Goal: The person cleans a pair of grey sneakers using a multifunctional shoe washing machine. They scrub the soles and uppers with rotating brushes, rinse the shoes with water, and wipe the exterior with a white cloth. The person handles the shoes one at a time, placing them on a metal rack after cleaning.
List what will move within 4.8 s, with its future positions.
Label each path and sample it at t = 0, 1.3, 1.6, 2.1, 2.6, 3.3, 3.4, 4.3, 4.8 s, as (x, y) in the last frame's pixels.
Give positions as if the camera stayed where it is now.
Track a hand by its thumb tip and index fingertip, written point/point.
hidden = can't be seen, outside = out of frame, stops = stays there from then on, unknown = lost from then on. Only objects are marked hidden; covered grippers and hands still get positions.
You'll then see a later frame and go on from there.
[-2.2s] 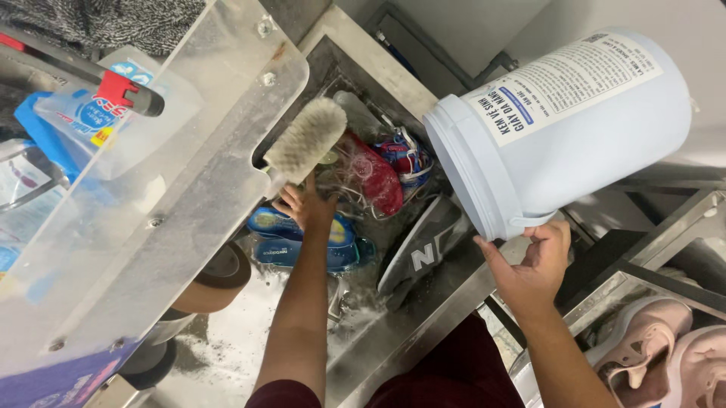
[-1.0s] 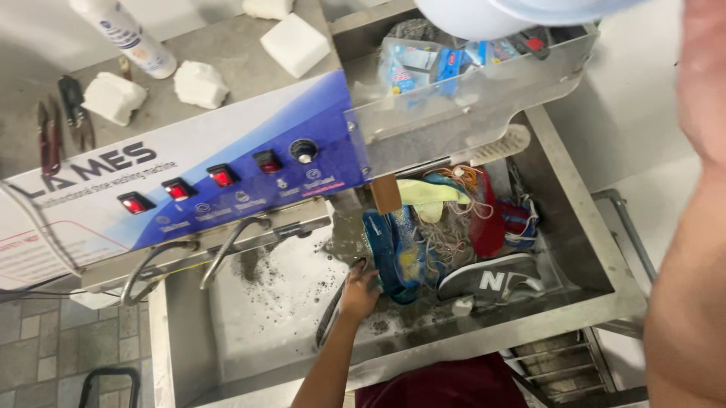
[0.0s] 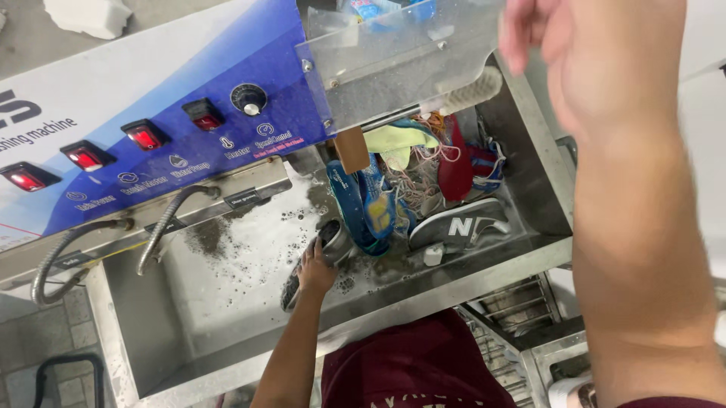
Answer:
grey New Balance sneaker: (459, 228) (434, 227) (443, 224) (436, 226) (434, 228) (330, 246) (312, 255) (275, 298) (286, 279)
grey New Balance sneaker: (316, 261) (296, 261) (265, 258) (269, 265) (304, 271) (244, 292) stops
left hand: (336, 268)/(317, 237) (308, 282)/(285, 263) (284, 283)/(261, 253) (278, 295)/(256, 262) (293, 292)/(288, 264) (338, 267)/(327, 247) (316, 266)/(296, 268) (214, 290)/(217, 281) (214, 281)/(225, 258)
right hand: outside (402, 253)/(406, 217) (388, 256)/(398, 228) (448, 237)/(439, 210) (435, 214)/(423, 201) (342, 235)/(341, 218) (326, 249)/(331, 230) (256, 296)/(251, 293) (322, 285)/(327, 258)

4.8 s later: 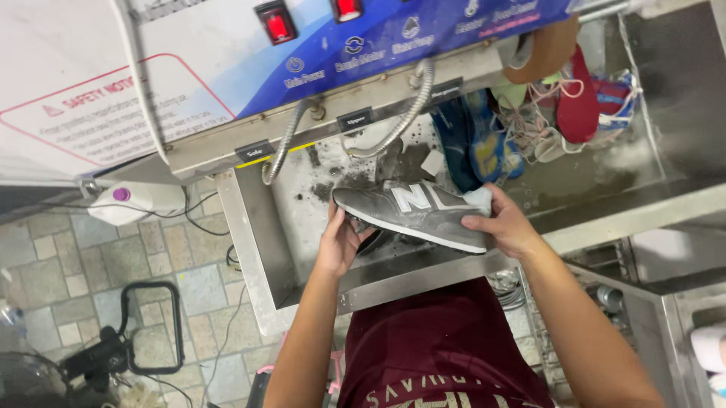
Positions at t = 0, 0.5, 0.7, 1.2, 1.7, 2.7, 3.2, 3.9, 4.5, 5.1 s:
grey New Balance sneaker: (414, 214) (607, 231) outside outside outside hidden hidden hidden hidden hidden
grey New Balance sneaker: (372, 238) (395, 254) (418, 266) (426, 275) (440, 272) (488, 260) (428, 283) (313, 223) (295, 202) (303, 203)
left hand: (339, 210)/(341, 188) (393, 280)/(371, 247) (421, 289)/(403, 268) (442, 292)/(420, 287) (435, 275)/(420, 277) (466, 255)/(470, 270) (391, 250)/(427, 295) (259, 188)/(292, 168) (262, 147)/(279, 137) (262, 148)/(279, 138)
right hand: (463, 222)/(464, 194) (624, 289)/(650, 298) outside outside outside (672, 369)/(691, 365) (484, 312)/(497, 241) (364, 223)/(358, 222) (276, 190)/(290, 166) (316, 175)/(314, 171)

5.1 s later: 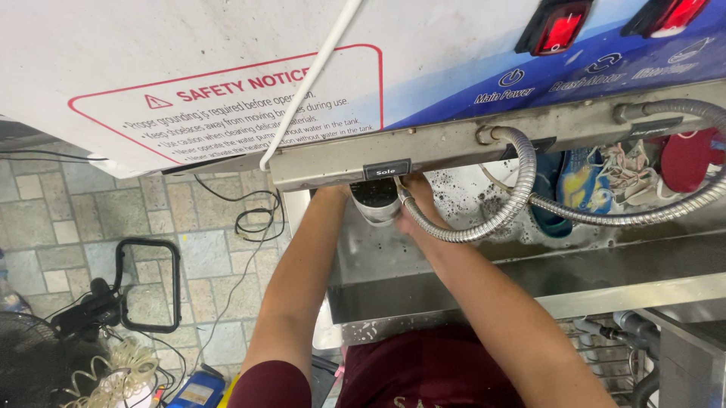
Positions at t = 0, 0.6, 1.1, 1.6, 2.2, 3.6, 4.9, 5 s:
grey New Balance sneaker: (375, 198) (381, 197) (382, 216) (405, 241) (406, 224) (386, 190) (391, 230) (405, 235)
left hand: (333, 128)/(351, 119) (336, 131)/(354, 122) (340, 147)/(357, 140) (344, 205)/(376, 188) (358, 178)/(379, 172) (325, 185)/(331, 176) (390, 297)/(385, 278) (365, 273)/(370, 272)
right hand: (400, 171)/(393, 164) (405, 171)/(394, 171) (418, 190)/(393, 199) (446, 241)/(438, 227) (412, 262)/(445, 199) (447, 177)/(423, 177) (398, 241)/(394, 206) (415, 251)/(410, 203)

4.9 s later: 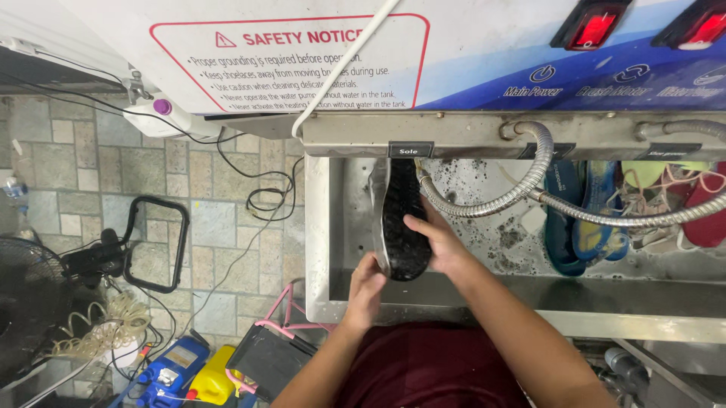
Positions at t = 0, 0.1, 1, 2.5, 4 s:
grey New Balance sneaker: (400, 215) (412, 222) (406, 203) (414, 174) (400, 226)
left hand: (389, 278)/(387, 259) (368, 253)/(373, 254) (349, 124)/(373, 122) (334, 140)/(368, 138) (408, 270)/(358, 241)
right hand: (405, 225)/(406, 195) (420, 238)/(423, 194) (422, 216)/(416, 168) (476, 162)/(468, 147) (436, 195)/(423, 172)

